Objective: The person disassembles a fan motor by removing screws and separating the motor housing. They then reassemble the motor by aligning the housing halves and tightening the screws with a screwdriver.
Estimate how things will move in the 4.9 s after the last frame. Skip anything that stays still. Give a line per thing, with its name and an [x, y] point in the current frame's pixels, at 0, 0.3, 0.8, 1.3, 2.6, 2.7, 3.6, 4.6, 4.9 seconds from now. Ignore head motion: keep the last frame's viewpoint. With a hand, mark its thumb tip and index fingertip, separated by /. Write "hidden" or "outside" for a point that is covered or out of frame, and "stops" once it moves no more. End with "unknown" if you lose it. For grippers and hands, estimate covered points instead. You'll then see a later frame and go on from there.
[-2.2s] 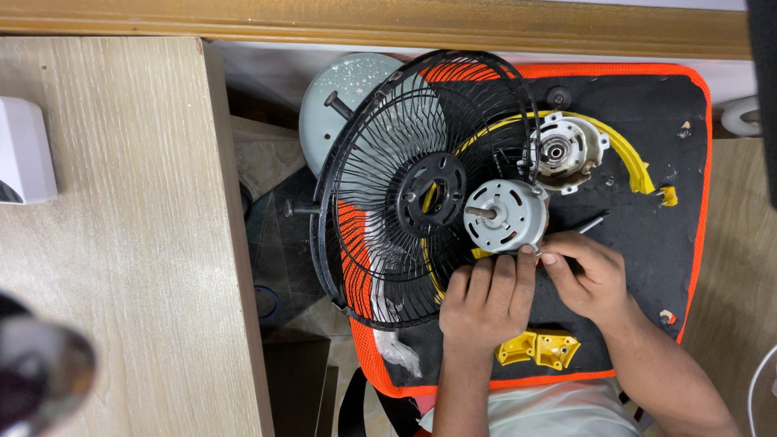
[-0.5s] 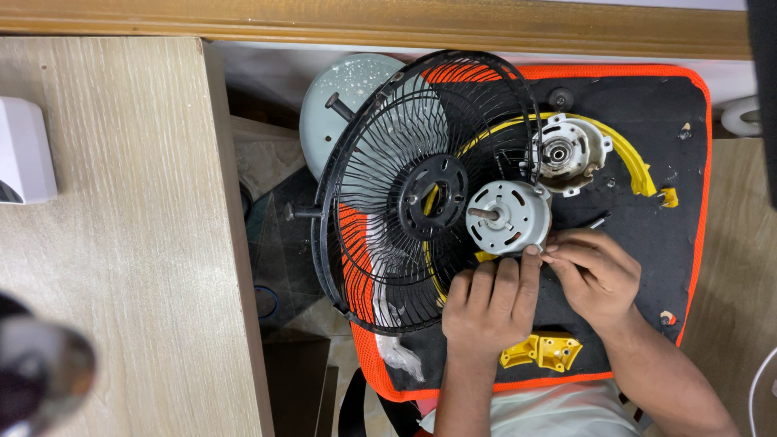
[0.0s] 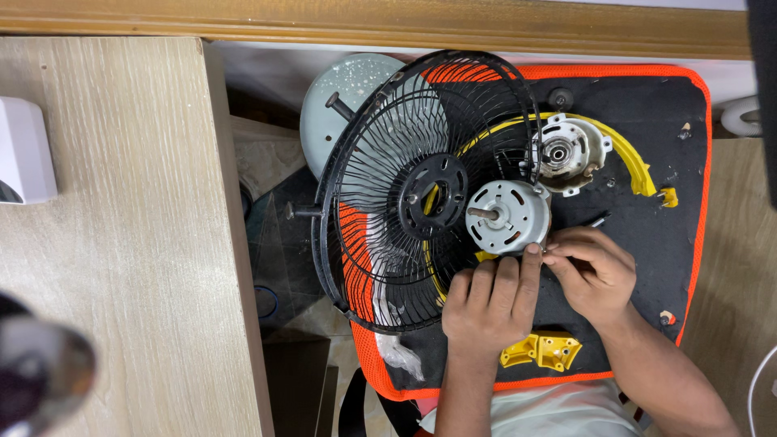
left hand: [524, 266]/[528, 241] [523, 266]/[527, 244] [535, 258]/[525, 245] [530, 261]/[524, 246] [523, 261]/[516, 242] [524, 259]/[513, 243] [523, 267]/[519, 246] [525, 261]/[514, 254] [530, 260]/[519, 254]
right hand: [542, 253]/[555, 246] [544, 256]/[554, 246] [544, 252]/[552, 242] [542, 254]/[553, 245] [538, 251]/[550, 245] [534, 249]/[546, 245] [537, 252]/[536, 256] stops

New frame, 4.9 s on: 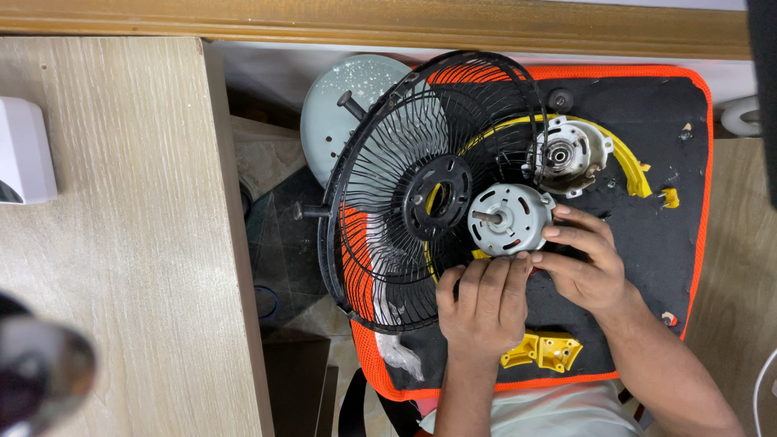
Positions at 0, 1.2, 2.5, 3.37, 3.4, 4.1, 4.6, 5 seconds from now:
left hand: [529, 260]/[518, 254] [522, 265]/[522, 256] [507, 263]/[506, 236] [525, 258]/[504, 243] [528, 257]/[504, 243] [513, 256]/[505, 237] stops

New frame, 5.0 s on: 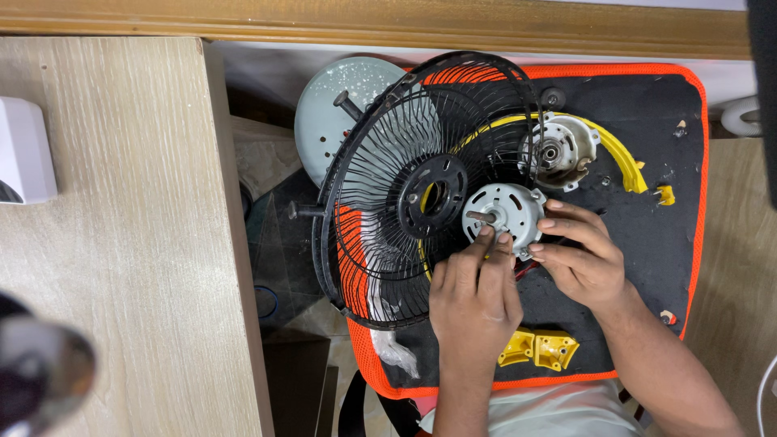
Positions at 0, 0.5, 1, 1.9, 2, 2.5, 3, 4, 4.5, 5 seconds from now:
left hand: [510, 255]/[503, 236] [511, 255]/[503, 236] [520, 256]/[503, 237] [526, 256]/[503, 239] [518, 255]/[502, 235] [526, 256]/[504, 241] [534, 256]/[504, 242] [522, 255]/[501, 243] [527, 258]/[504, 244] [534, 259]/[503, 243]
right hand: [526, 257]/[531, 249] [526, 257]/[532, 249] [526, 258]/[532, 249] [527, 259]/[533, 248] [526, 258]/[531, 249] [528, 257]/[533, 248] [527, 257]/[532, 248] [528, 256]/[532, 246] [527, 258]/[535, 247] [532, 256]/[547, 241]

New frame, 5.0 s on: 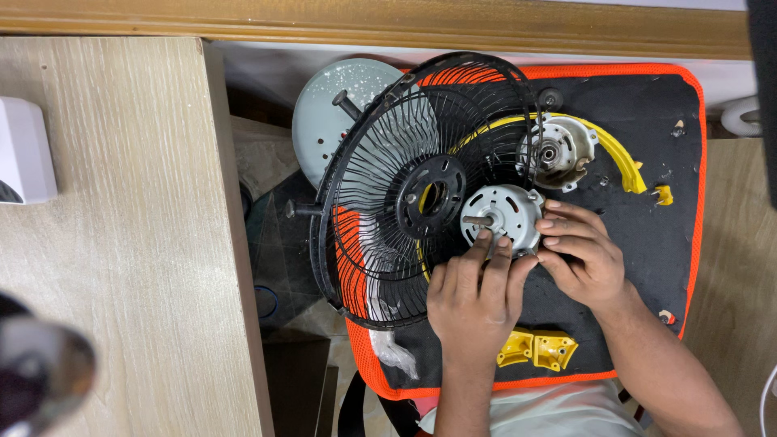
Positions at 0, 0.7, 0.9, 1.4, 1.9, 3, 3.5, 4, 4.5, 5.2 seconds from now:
red and black screwdriver: [539, 261] [539, 261] [539, 261] [544, 261] [555, 264] [582, 205] [584, 228] stops
left hand: [534, 258]/[503, 243] [515, 269]/[509, 231] [502, 254]/[506, 219] [520, 250]/[498, 220] [517, 259]/[501, 219] [528, 261]/[520, 255] [520, 266]/[515, 256] [513, 270]/[517, 251] [510, 275]/[518, 249] [515, 305]/[513, 306]
right hand: [532, 256]/[547, 241] [568, 227]/[565, 219] [557, 270]/[549, 245] [547, 271]/[543, 248] [570, 269]/[551, 245] [576, 224]/[590, 195] [545, 282]/[544, 271] [528, 281]/[526, 275] [532, 278]/[532, 265] [511, 284]/[512, 265]

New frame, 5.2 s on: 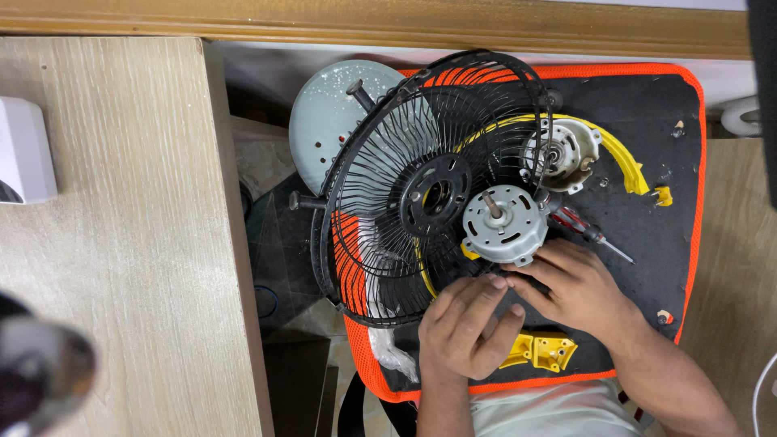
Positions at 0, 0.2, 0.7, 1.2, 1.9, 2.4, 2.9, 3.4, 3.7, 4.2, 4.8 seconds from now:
left hand: [515, 305]/[513, 306] [514, 314]/[507, 318] [487, 307]/[499, 299] [504, 278]/[510, 255] [518, 269]/[516, 256] [514, 272]/[516, 256] [515, 272]/[517, 255] [513, 274]/[518, 256] [517, 274]/[519, 256] [515, 275]/[521, 254] [515, 271]/[518, 248]
right hand: [511, 285]/[512, 265] [507, 295]/[500, 285] [509, 317]/[507, 310] [511, 320]/[504, 305] [537, 272]/[542, 260] [543, 282]/[556, 267] [529, 279]/[546, 260] [530, 276]/[541, 262] [531, 278]/[539, 266] [529, 275]/[545, 262] [549, 267]/[554, 262]

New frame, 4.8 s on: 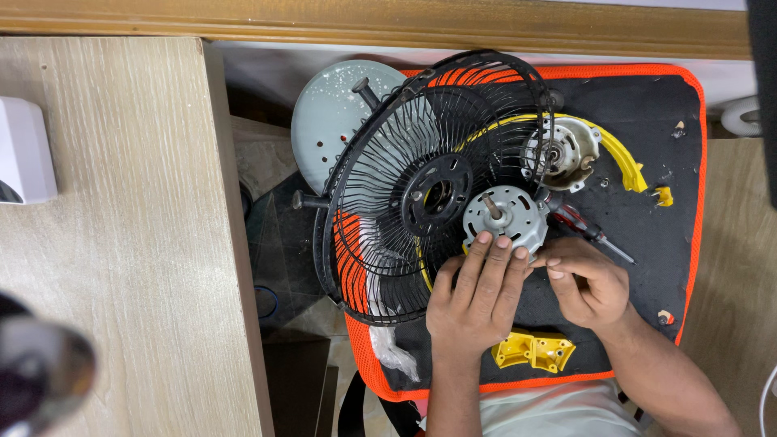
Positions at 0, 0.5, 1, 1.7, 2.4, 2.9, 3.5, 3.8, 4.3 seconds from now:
grey metal fan motor: [505, 223] [506, 224] [503, 222] [525, 216] [527, 219] [531, 221] [518, 220] stops
red and black screwdriver: [586, 228] [586, 228] [586, 228] [586, 228] [586, 228] [586, 228] [586, 228] [578, 233] [684, 288]
left hand: [516, 269]/[520, 246] [525, 264]/[526, 252] [517, 257]/[526, 247] [548, 250]/[549, 246] [545, 260]/[543, 255] [541, 261]/[538, 256] [530, 255]/[530, 252] [523, 260]/[531, 252] [523, 260]/[533, 249]
right hand: [550, 265]/[555, 261] [622, 194]/[618, 198] [572, 254]/[585, 201] [642, 207]/[640, 206] [569, 265]/[582, 257] [552, 286]/[552, 264] [563, 259]/[572, 246] [565, 249]/[566, 221] [678, 314]/[731, 283]

